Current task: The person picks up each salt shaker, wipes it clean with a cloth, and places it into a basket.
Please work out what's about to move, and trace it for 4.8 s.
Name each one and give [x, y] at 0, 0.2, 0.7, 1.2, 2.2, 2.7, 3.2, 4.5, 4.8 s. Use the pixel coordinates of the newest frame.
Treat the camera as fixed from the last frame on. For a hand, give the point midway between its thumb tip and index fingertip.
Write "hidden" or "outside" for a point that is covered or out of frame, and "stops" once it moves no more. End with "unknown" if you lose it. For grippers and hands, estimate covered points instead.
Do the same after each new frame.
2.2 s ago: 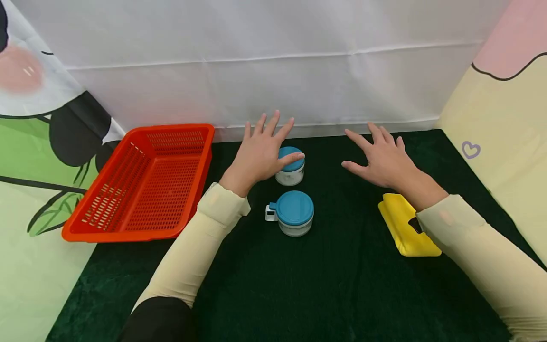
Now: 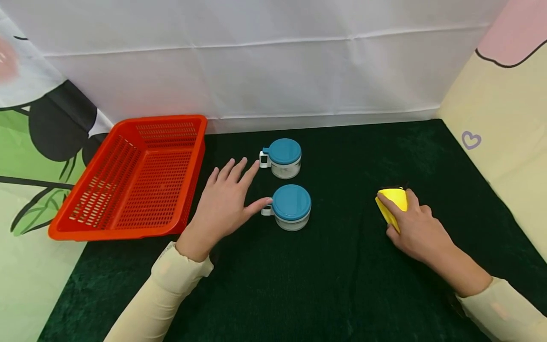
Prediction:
yellow cloth: [394, 206] [394, 207] [393, 202] [401, 196] [410, 171] [406, 170] [406, 167] [396, 173] [394, 173]
right hand: [374, 210] [374, 210] [377, 207] [384, 197] [397, 167] [393, 166] [393, 164] [384, 170] [383, 170]

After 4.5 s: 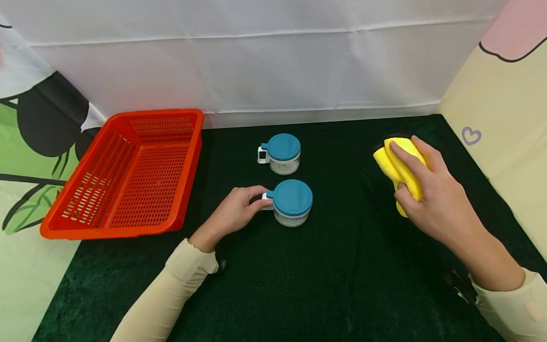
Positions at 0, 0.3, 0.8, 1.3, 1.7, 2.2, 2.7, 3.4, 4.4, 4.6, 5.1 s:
salt shaker with blue lid: [292, 202] [293, 200] [291, 178] [300, 152] [315, 149] [316, 140] [321, 146] [315, 141] [314, 146] [311, 143] [317, 146]
yellow cloth: [400, 169] [398, 169] [395, 168] [387, 160] [366, 153] [352, 168] [364, 150] [353, 165] [354, 161] [348, 174] [354, 159]
left hand: [265, 200] [265, 196] [261, 171] [268, 147] [282, 142] [281, 136] [285, 142] [280, 137] stops
right hand: [387, 166] [385, 166] [383, 165] [376, 154] [358, 141] [343, 153] [356, 139] [343, 156] [343, 154] [337, 165] [344, 151]

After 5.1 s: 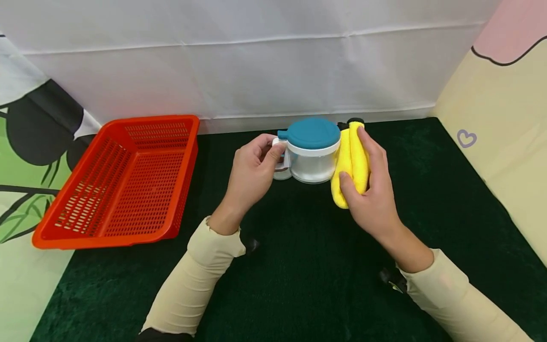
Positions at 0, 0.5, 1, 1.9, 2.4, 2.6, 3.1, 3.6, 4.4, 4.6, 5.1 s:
salt shaker with blue lid: [313, 150] [307, 147] [315, 151] [313, 149] [318, 149] [315, 149] [307, 139] [307, 139] [307, 139] [306, 139] [309, 143]
yellow cloth: [350, 162] [341, 180] [353, 155] [352, 155] [355, 158] [354, 157] [349, 167] [334, 175] [337, 175] [349, 168] [334, 172]
left hand: [277, 145] [273, 141] [279, 144] [282, 142] [282, 144] [282, 141] [273, 133] [277, 134] [275, 134] [273, 134] [282, 139]
right hand: [340, 155] [331, 170] [343, 147] [341, 150] [342, 154] [340, 153] [329, 169] [315, 183] [319, 184] [329, 172] [314, 183]

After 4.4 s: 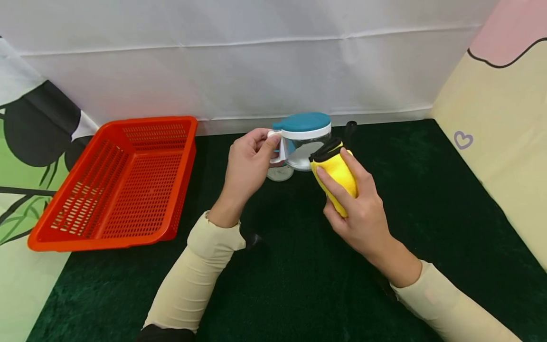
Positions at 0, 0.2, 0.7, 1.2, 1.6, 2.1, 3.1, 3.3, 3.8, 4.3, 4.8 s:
salt shaker with blue lid: [305, 141] [304, 140] [307, 144] [310, 148] [303, 142] [305, 145] [300, 154] [302, 144] [297, 152] [298, 151] [299, 147]
yellow cloth: [335, 177] [347, 169] [332, 174] [345, 162] [329, 187] [331, 165] [328, 161] [322, 176] [325, 162] [327, 167] [324, 172]
left hand: [273, 136] [271, 136] [280, 140] [280, 142] [273, 138] [280, 141] stops
right hand: [317, 185] [327, 173] [312, 184] [328, 165] [312, 192] [312, 178] [312, 178] [307, 191] [310, 178] [312, 180] [308, 185]

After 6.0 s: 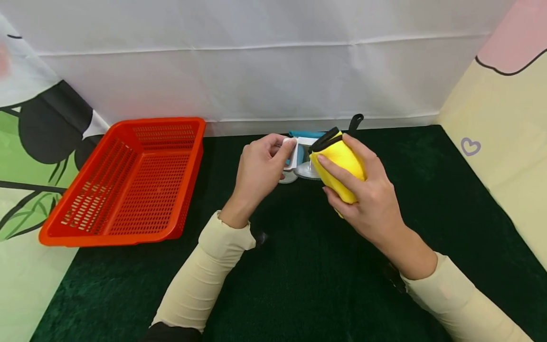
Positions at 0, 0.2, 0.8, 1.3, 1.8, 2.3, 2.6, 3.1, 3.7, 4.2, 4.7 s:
salt shaker with blue lid: [308, 153] [306, 151] [307, 147] [301, 154] [314, 152] [323, 152] [326, 159] [324, 165] [326, 172] stops
yellow cloth: [338, 167] [334, 167] [322, 174] [325, 163] [349, 157] [361, 168] [360, 179] [365, 173] [368, 175] [374, 168] [374, 171]
left hand: [287, 143] [287, 143] [287, 143] [287, 144] [287, 144] [287, 145] [288, 156] [287, 168] stops
right hand: [316, 177] [311, 180] [303, 189] [305, 180] [326, 162] [348, 150] [345, 155] [348, 154] [349, 156] [356, 150] [355, 154]

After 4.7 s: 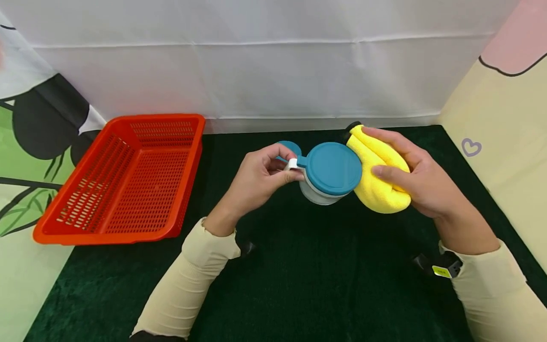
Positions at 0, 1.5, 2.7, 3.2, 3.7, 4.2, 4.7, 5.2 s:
salt shaker with blue lid: [330, 173] [331, 157] [343, 191] [347, 196] [345, 195] [348, 201] [341, 195] [349, 211]
yellow cloth: [379, 171] [372, 162] [385, 183] [388, 171] [381, 184] [385, 173] [384, 185] [377, 180]
left hand: [291, 170] [293, 162] [303, 182] [308, 184] [304, 184] [310, 188] [301, 182] [310, 193]
right hand: [360, 153] [362, 143] [352, 168] [359, 160] [348, 172] [356, 166] [349, 174] [348, 173]

